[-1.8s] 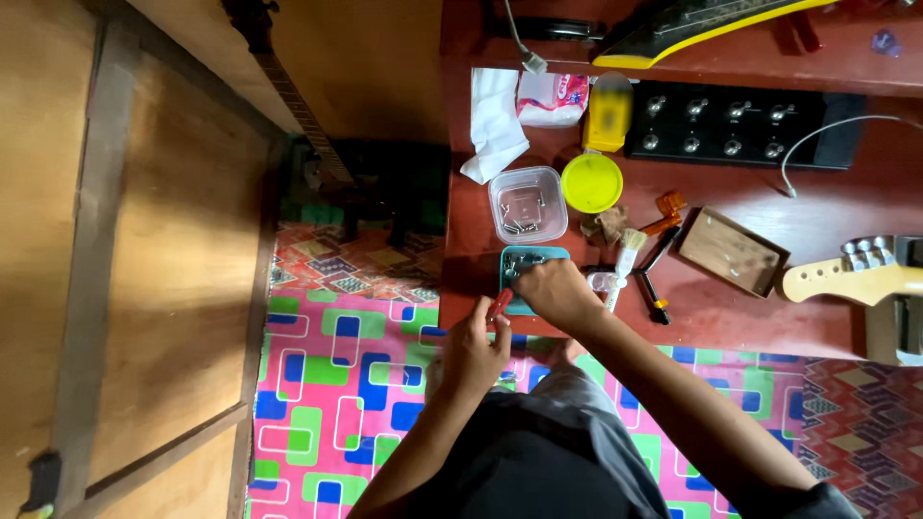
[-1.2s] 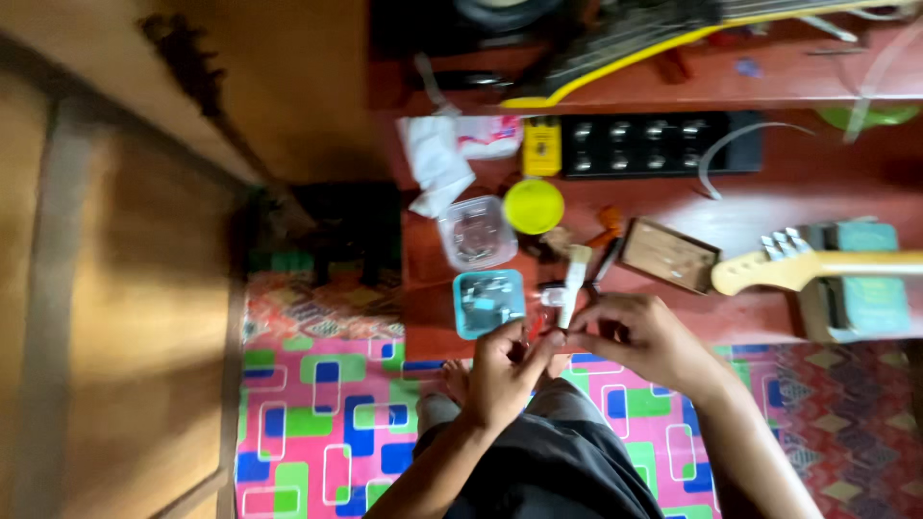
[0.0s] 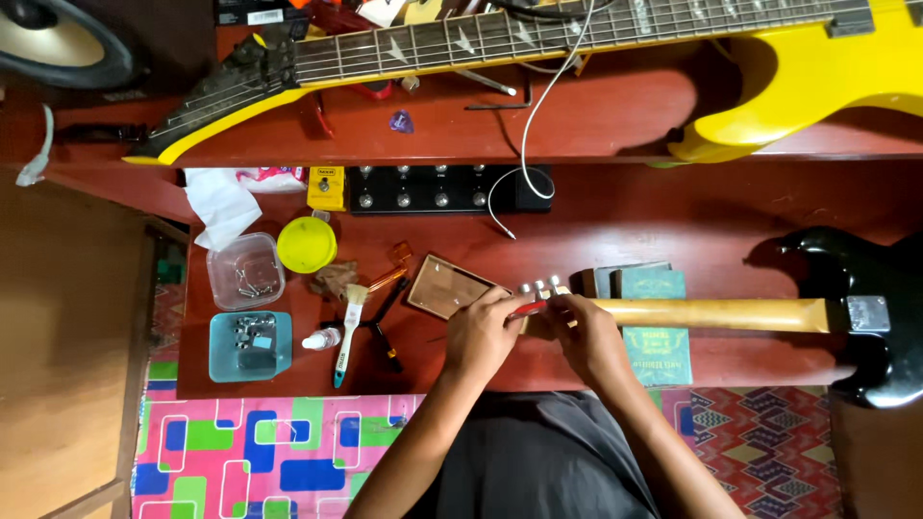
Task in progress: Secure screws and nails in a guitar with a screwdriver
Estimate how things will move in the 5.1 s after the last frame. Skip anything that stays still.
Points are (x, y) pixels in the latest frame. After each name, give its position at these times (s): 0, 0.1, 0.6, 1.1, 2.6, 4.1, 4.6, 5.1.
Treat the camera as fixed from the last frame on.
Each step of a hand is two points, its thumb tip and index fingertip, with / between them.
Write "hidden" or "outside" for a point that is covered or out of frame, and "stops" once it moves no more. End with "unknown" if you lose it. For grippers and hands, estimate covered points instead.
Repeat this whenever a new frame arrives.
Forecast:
right hand: (548, 310)/(545, 306) (546, 317)/(546, 307) (542, 314)/(549, 312) (543, 320)/(553, 311) (539, 322)/(550, 314) (541, 320)/(550, 314) (543, 329)/(536, 319) (548, 333)/(537, 323)

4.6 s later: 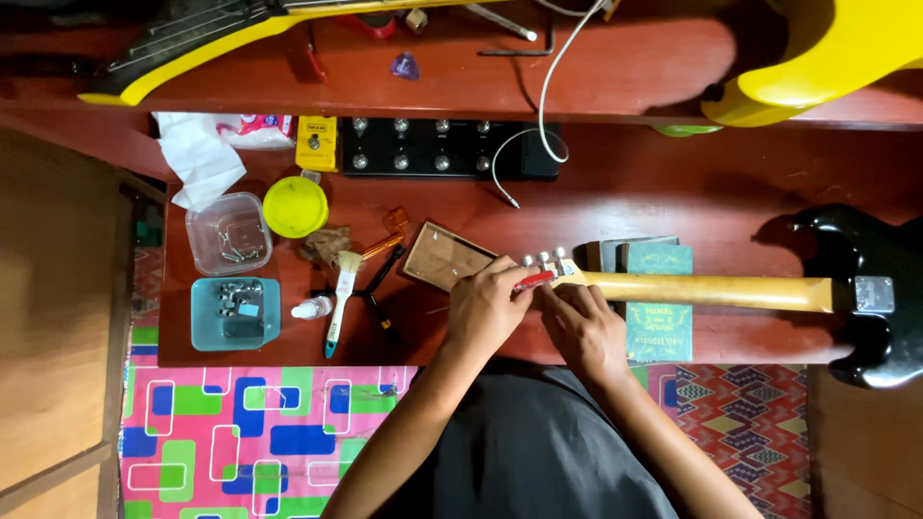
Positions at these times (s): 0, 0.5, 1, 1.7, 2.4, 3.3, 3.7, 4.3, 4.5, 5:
red-handled screwdriver: (526, 283) (535, 290) (539, 291) (538, 306) (640, 294) (622, 271) (612, 269) (601, 277) (603, 275) (591, 261)
left hand: (528, 289)/(535, 278) (529, 289)/(536, 283) (521, 295)/(540, 282) (520, 305)/(537, 290) (537, 285)/(542, 268) (535, 287)/(540, 258) (538, 285)/(542, 255) (530, 278)/(537, 251) (539, 261)/(550, 248) (612, 264)/(616, 245)
right hand: (548, 303)/(542, 293) (552, 308)/(542, 297) (545, 286)/(542, 303) (532, 318)/(537, 302) (654, 293)/(647, 283) (643, 266)/(627, 261) (610, 267)/(619, 264) (571, 267)/(590, 268) (576, 267)/(589, 272) (585, 286)/(585, 284)

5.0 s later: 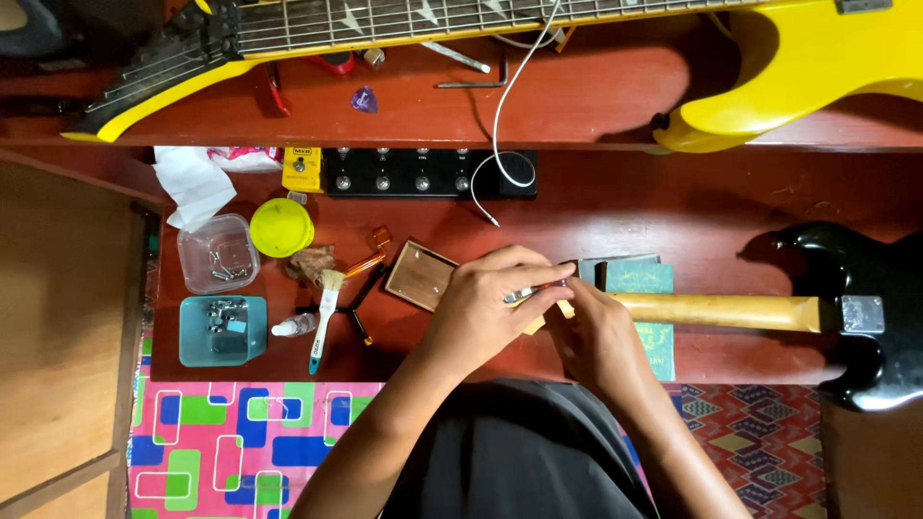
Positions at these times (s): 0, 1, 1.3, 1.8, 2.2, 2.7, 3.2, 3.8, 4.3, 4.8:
red-handled screwdriver: (554, 285) (549, 278) (557, 277) (556, 290) (535, 282) (550, 275) (560, 286) (505, 281) (112, 336) (139, 335)
left hand: (566, 290)/(570, 272) (565, 288)/(572, 261) (547, 287)/(556, 264) (553, 306)/(553, 270) (542, 294)/(533, 304) (549, 287)/(553, 268) (563, 295)/(574, 277) (501, 305)/(518, 309) (121, 342)/(134, 343) (141, 346)/(154, 343)
right hand: (554, 308)/(554, 306) (542, 293)/(564, 282) (571, 299)/(565, 276) (569, 296)/(573, 294) (553, 294)/(555, 299) (558, 287)/(570, 277) (568, 287)/(579, 286) (499, 306)/(522, 293) (207, 339)/(211, 350) (254, 321)/(244, 329)

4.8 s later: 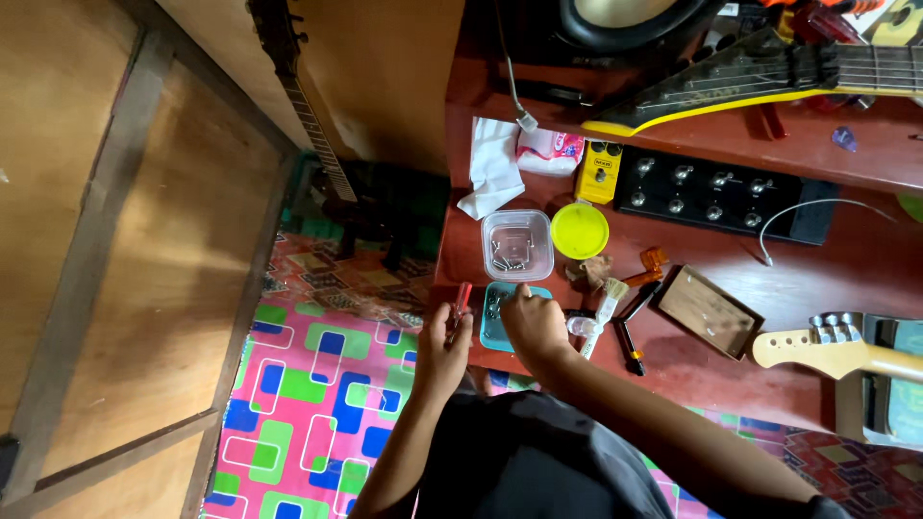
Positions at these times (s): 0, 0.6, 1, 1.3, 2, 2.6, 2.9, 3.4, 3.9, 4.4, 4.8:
red-handled screwdriver: (460, 306) (485, 307) (689, 344) (839, 335) (821, 302) (788, 307) (752, 344) (536, 348) (464, 333) (464, 331) (457, 334)
chrome tuning peg: hidden (535, 318) (714, 361) (837, 353) (817, 318) (805, 325) stops
left hand: (468, 316)/(467, 315) (515, 324)/(512, 328) (711, 370)/(714, 377) (844, 354)/(824, 355) (843, 326)/(815, 320) (815, 323)/(789, 324) (772, 357)/(748, 362) (542, 366)/(543, 374) (494, 340)/(484, 339) (495, 339)/(481, 340) (482, 337)/(475, 330)
right hand: (529, 311)/(519, 317) (551, 318)/(552, 307) (724, 371)/(722, 359) (842, 386)/(845, 358) (822, 353)/(827, 344) (840, 364)/(853, 350) (814, 363)/(816, 347) (725, 365)/(740, 377) (506, 325)/(511, 338) (494, 326)/(503, 332) (510, 331)/(517, 318)

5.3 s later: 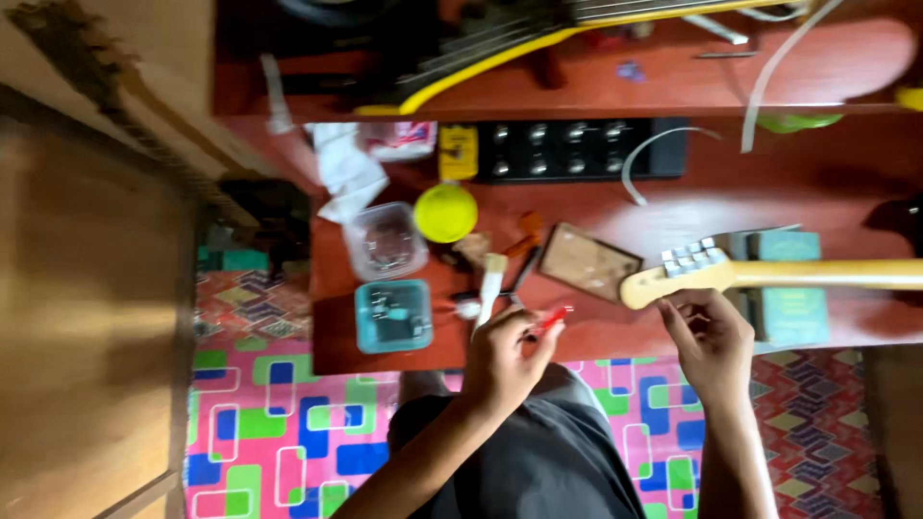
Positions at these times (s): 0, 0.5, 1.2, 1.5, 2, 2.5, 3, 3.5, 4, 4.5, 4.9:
red-handled screwdriver: (548, 323) (674, 271) (675, 269) (673, 270) (673, 269) (674, 271) (686, 276) (690, 276) (811, 255) (796, 263) (800, 259)
left hand: (557, 324)/(549, 323) (668, 279)/(679, 258) (673, 279)/(677, 261) (672, 281)/(674, 261) (667, 281)/(671, 261) (665, 281)/(671, 262) (678, 284)/(680, 272) (661, 296)/(675, 277) (681, 282)/(687, 273) (688, 280)/(682, 259) (690, 276)/(684, 255)
right hand: (662, 304)/(670, 307) (690, 279)/(695, 271) (699, 281)/(695, 273) (700, 281)/(702, 276) (703, 281)/(714, 282) (702, 282)/(708, 280) (699, 296)/(699, 290) (702, 280)/(702, 279) (852, 246)/(832, 237) (812, 248)/(780, 259) (811, 244)/(784, 256)

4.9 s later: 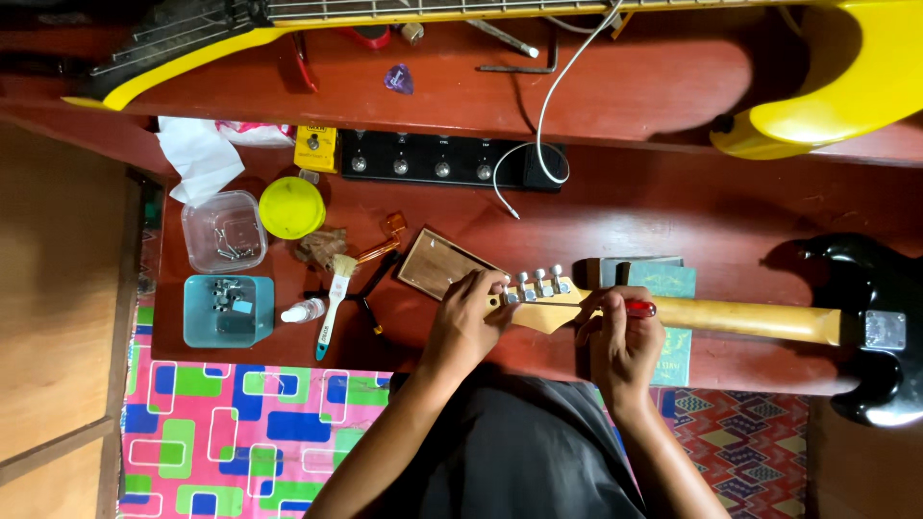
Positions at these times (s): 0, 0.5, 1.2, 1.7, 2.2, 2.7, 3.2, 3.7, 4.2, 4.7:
red-handled screwdriver: (606, 307) (608, 302) (584, 302) (562, 303) (557, 296) (558, 294) (553, 293) (553, 294) (548, 303) (557, 310)
left hand: (518, 306)/(507, 284) (517, 307)/(508, 283) (508, 293)/(515, 283) (549, 302)/(548, 274) (570, 308)/(573, 276) (560, 310)/(572, 280) (558, 305)/(571, 287) (556, 314)/(560, 288) (558, 312)/(562, 302) (554, 321)/(567, 314)
right hand: (614, 293)/(597, 301) (614, 284)/(593, 296) (558, 294)/(566, 296) (548, 303)/(551, 296) (566, 309)/(561, 304) (585, 302)/(573, 296) (569, 294)/(573, 288) (562, 301)/(572, 292) (546, 323)/(560, 289) (556, 335)/(571, 307)

